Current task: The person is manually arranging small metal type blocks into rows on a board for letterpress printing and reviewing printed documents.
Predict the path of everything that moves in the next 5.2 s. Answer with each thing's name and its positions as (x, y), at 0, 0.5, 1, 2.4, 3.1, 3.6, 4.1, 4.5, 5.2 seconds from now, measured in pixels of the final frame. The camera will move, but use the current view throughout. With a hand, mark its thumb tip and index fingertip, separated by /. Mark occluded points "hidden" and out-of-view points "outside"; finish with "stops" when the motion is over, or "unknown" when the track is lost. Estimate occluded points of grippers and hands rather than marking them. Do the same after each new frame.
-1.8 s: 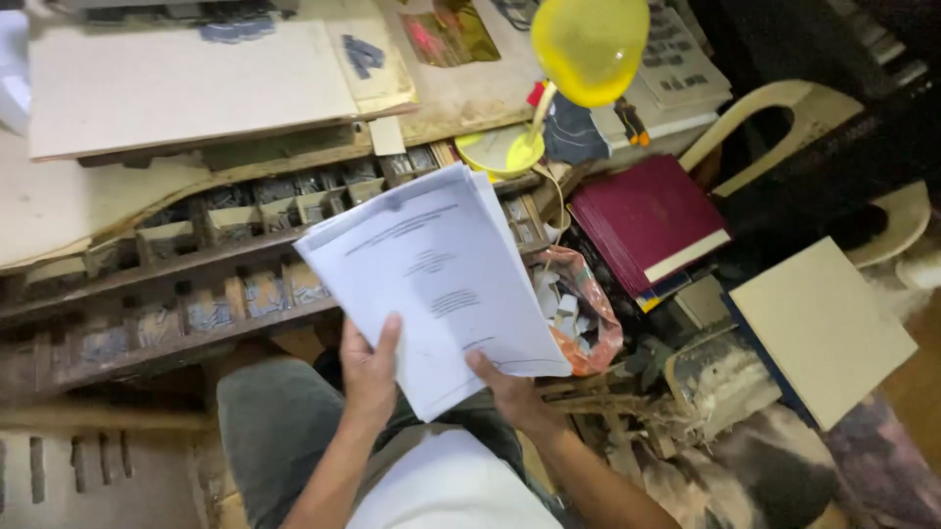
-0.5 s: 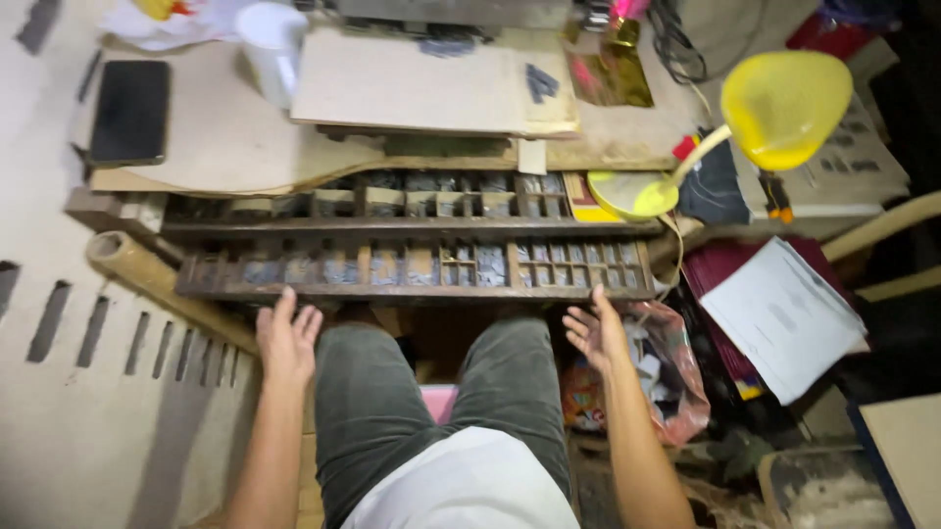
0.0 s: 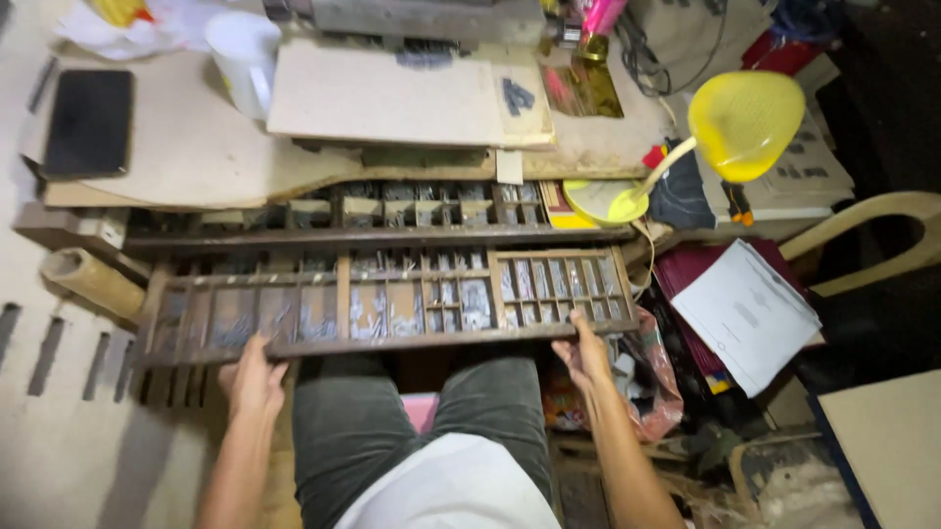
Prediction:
stack of printed white sheets: (745, 316) (745, 316) (745, 316) (745, 316) (745, 316) (745, 316) (738, 302) (654, 311) (499, 323)
wooden compartment type drawer: (390, 301) (407, 330) (396, 329) stops
short row of metal type blocks: (425, 57) (425, 57) (425, 57) (402, 104) (397, 113) stops
left hand: (268, 332)/(258, 347) (269, 408)/(266, 436) (296, 209)/(301, 188) (377, 141)/(384, 110) (395, 145)/(377, 101) (383, 151)/(377, 113) (393, 162)/(383, 107) (467, 298)/(471, 278) (452, 340)/(399, 301)
right hand: (572, 309)/(570, 325) (565, 377)/(580, 365) (494, 143)/(495, 138) (448, 120)/(413, 114) (491, 159)/(485, 120) (689, 329)/(678, 333) (704, 326)/(691, 327) (593, 390)/(588, 400) (492, 403)/(483, 410)

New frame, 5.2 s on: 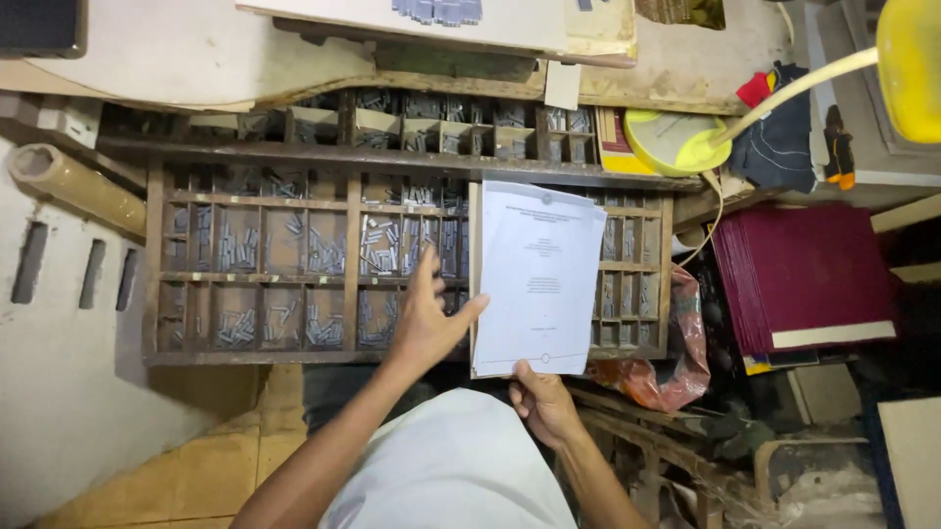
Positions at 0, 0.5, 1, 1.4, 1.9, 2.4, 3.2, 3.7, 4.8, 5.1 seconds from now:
stack of printed white sheets: (537, 279) (457, 291) (453, 288) (458, 287) (460, 286) (461, 286) (458, 285) (459, 291) (466, 281) (463, 279)
left hand: (484, 298)/(427, 244) (413, 302)/(410, 271) (407, 305)/(399, 279) (391, 295)/(396, 281) (383, 294)/(396, 282) (386, 295)/(400, 285) (387, 291)/(401, 282) (390, 290)/(401, 286) (333, 108)/(315, 60) (398, 59)/outside
right hand: (517, 362)/(506, 367) (526, 348)/(520, 335) (508, 316)/(511, 319) (504, 310)/(507, 316) (508, 309)/(508, 315) (511, 309)/(511, 315) (507, 310)/(509, 317) (512, 312)/(508, 313) (516, 306)/(515, 307) unknown

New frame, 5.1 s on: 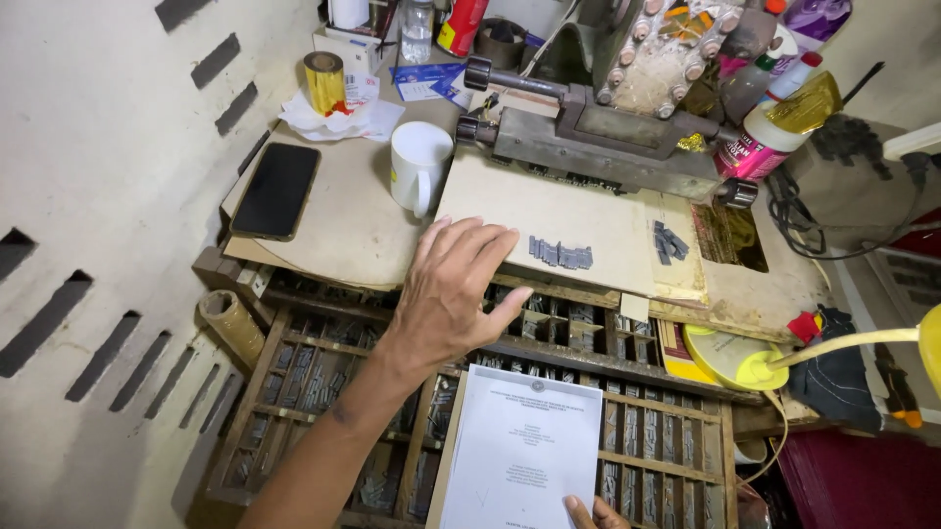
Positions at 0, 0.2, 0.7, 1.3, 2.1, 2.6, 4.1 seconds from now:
left hand: (525, 293)/(516, 238) (529, 296)/(530, 229) (491, 257)/(456, 196) (450, 234)/(460, 226) (450, 242)/(455, 245) (450, 244)/(453, 247) (449, 242)/(461, 229)

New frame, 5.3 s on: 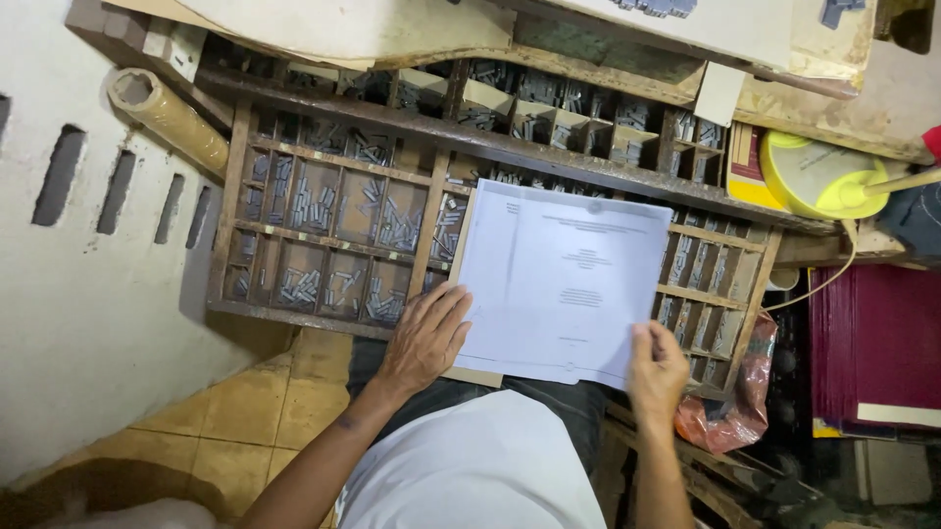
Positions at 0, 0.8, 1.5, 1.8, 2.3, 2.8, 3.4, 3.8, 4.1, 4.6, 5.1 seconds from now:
stack of printed white sheets: (560, 285) (601, 293) (602, 293) (603, 293) (602, 294) (602, 294) (602, 293) (602, 293) (603, 294) (585, 290) (549, 293)
right hand: (637, 330)/(638, 323) (704, 352)/(709, 346) (705, 351)/(709, 347) (704, 351)/(709, 346) (704, 351)/(708, 346) (704, 352)/(708, 347) (704, 351)/(708, 346) (704, 350)/(708, 346) (704, 351)/(708, 347) (664, 347)/(669, 337) (604, 339)/(605, 327)

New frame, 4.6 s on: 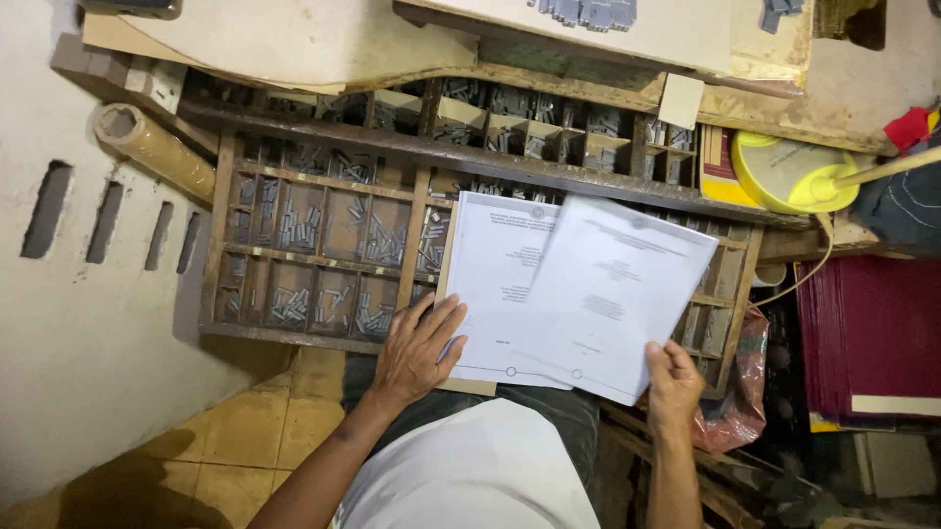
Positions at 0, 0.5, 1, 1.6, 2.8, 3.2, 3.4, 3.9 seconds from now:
stack of printed white sheets: (570, 295) (534, 300) (537, 299) (585, 303) (589, 303) (587, 302) (581, 304) (604, 309)
right hand: (652, 348)/(658, 338) (590, 343)/(592, 331) (584, 346)/(582, 336) (681, 359)/(681, 356) (681, 358)/(684, 353) (682, 359)/(686, 357) (680, 358)/(683, 356) (741, 378)/(739, 374)

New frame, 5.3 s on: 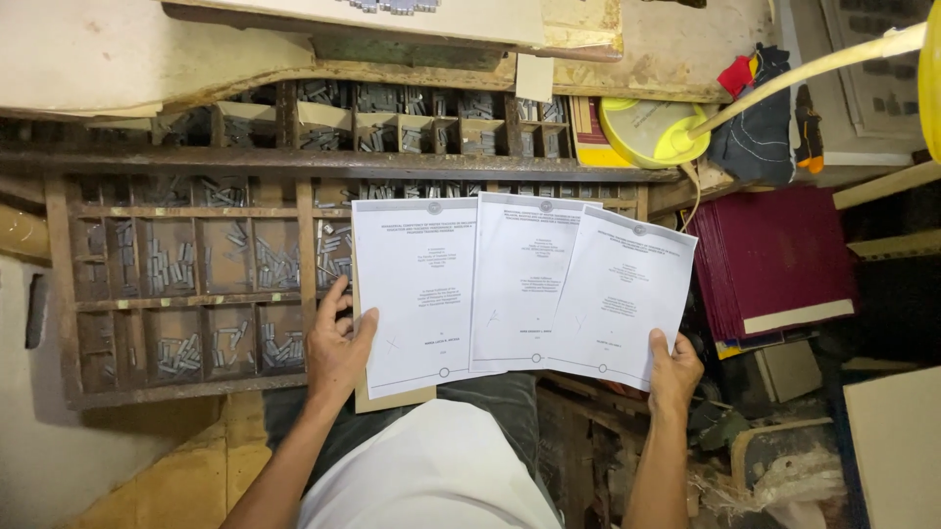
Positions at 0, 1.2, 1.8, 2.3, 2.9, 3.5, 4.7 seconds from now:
stack of printed white sheets: (519, 291) (493, 293) (496, 274) (415, 272) (356, 345) stops
beige board carrying metal type: (404, 18) (404, 18) (404, 18) (404, 18) (404, 18) outside (373, 50)
short row of metal type blocks: (393, 4) (393, 4) (393, 4) (393, 4) (393, 4) (391, 9) (404, 215)
left hand: (370, 318)/(340, 280) (367, 308)/(346, 278) (367, 290)/(356, 265) (288, 295)/(271, 271) (90, 8)/outside outside (109, 229)/(48, 125)
right hand: (654, 331)/(658, 329) (567, 330)/(601, 317) unknown

